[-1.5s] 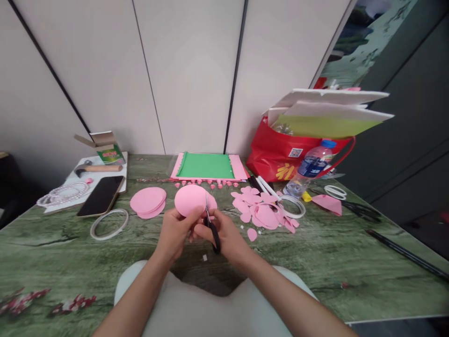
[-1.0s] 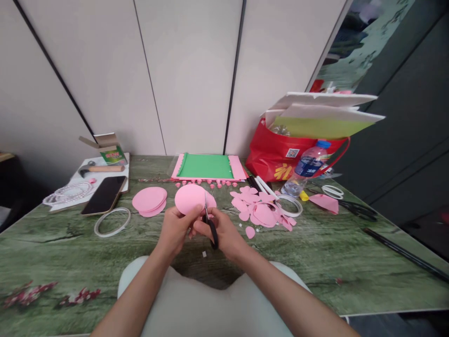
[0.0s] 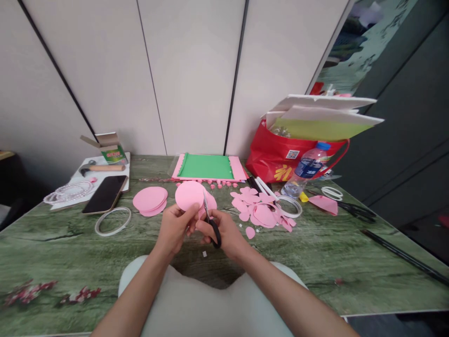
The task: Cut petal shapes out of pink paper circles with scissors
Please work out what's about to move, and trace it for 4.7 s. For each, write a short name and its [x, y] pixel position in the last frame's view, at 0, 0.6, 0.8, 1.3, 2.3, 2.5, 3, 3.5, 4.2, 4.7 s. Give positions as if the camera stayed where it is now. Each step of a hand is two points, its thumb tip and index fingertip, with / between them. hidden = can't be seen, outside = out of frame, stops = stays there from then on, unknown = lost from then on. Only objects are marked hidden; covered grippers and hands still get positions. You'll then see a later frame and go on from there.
right hand: [194, 223]/[200, 223] [193, 228]/[202, 216] [193, 227]/[202, 218] [194, 225]/[202, 220] [192, 232]/[204, 215] [192, 231]/[204, 217] [194, 229]/[204, 220] [193, 230]/[203, 220] [195, 228]/[205, 217] [196, 226]/[206, 220]

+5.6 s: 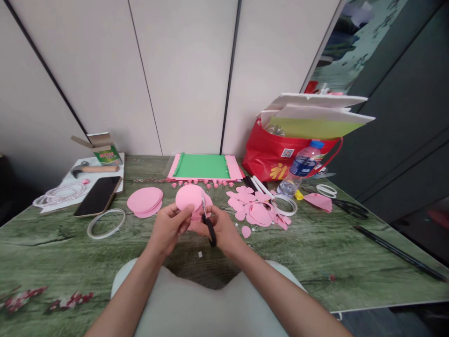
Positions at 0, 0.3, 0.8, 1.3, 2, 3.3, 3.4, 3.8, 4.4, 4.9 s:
left hand: [196, 206]/[188, 218] [194, 204]/[186, 218] [187, 199]/[185, 214] [197, 205]/[190, 221] [196, 205]/[191, 216] [197, 207]/[191, 222] [198, 206]/[192, 223] [197, 207]/[192, 223] [195, 204]/[191, 219] [198, 207]/[192, 220]

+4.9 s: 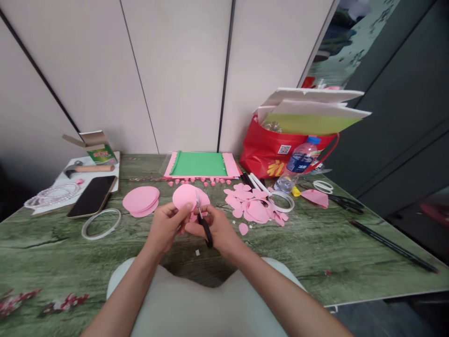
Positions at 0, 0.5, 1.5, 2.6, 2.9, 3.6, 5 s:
black-handled scissors: [203, 223] [203, 221] [216, 193] [215, 208] [217, 212] [219, 217] [219, 218]
pink paper circle: [185, 197] [185, 195] [200, 173] [202, 189] [204, 194] stops
left hand: [193, 206]/[187, 219] [191, 204]/[186, 218] [205, 180]/[199, 191] [207, 192]/[203, 202] [210, 200]/[207, 207] stops
right hand: [183, 232]/[195, 217] [184, 229]/[196, 219] [202, 204]/[209, 191] [203, 208]/[206, 207] [205, 212]/[208, 212] [206, 216]/[211, 213] [205, 218]/[209, 214]

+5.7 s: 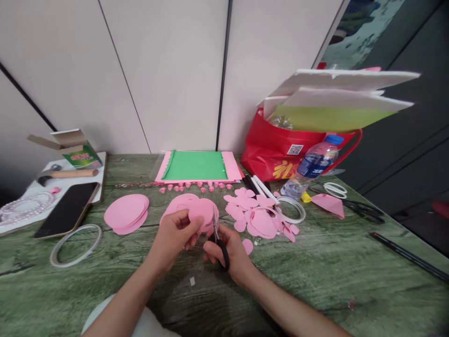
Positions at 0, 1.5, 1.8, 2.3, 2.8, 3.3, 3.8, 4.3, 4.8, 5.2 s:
right hand: [202, 244]/[208, 239] [201, 246]/[207, 241] [200, 246]/[208, 242] [198, 253]/[206, 238] [200, 252]/[207, 242] [201, 248]/[207, 243] [199, 253]/[205, 243] [201, 249]/[207, 241] [200, 251]/[206, 242] [203, 243]/[208, 242]

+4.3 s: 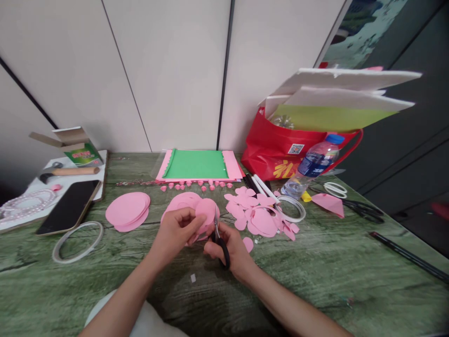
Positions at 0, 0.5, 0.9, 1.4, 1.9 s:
black-handled scissors: [220, 242] [218, 243] [220, 241] [235, 222] [209, 214]
pink paper circle: [206, 212] [205, 214] [205, 215] [174, 208] [169, 193]
left hand: [208, 216]/[197, 232] [208, 216]/[197, 234] [208, 218]/[196, 236] [189, 206]/[188, 217] [173, 201]/[175, 208]
right hand: [203, 246]/[208, 238] [202, 248]/[206, 240] [204, 240]/[208, 239] [221, 217]/[230, 212] [208, 222]/[207, 212]

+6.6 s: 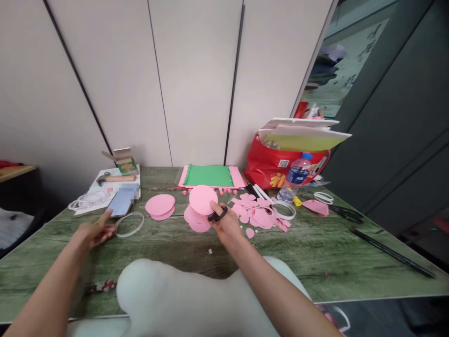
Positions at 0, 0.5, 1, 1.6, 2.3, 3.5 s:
black-handled scissors: [220, 212] [218, 211] [224, 197] [225, 187] [221, 198] [215, 207]
pink paper circle: [203, 199] [201, 201] [209, 186] [206, 188] [190, 186] [199, 184]
right hand: [211, 202]/[221, 205] [209, 202]/[217, 207] [217, 185]/[225, 192] [213, 187]/[220, 185] [209, 197]/[212, 196] [203, 210]/[205, 208]

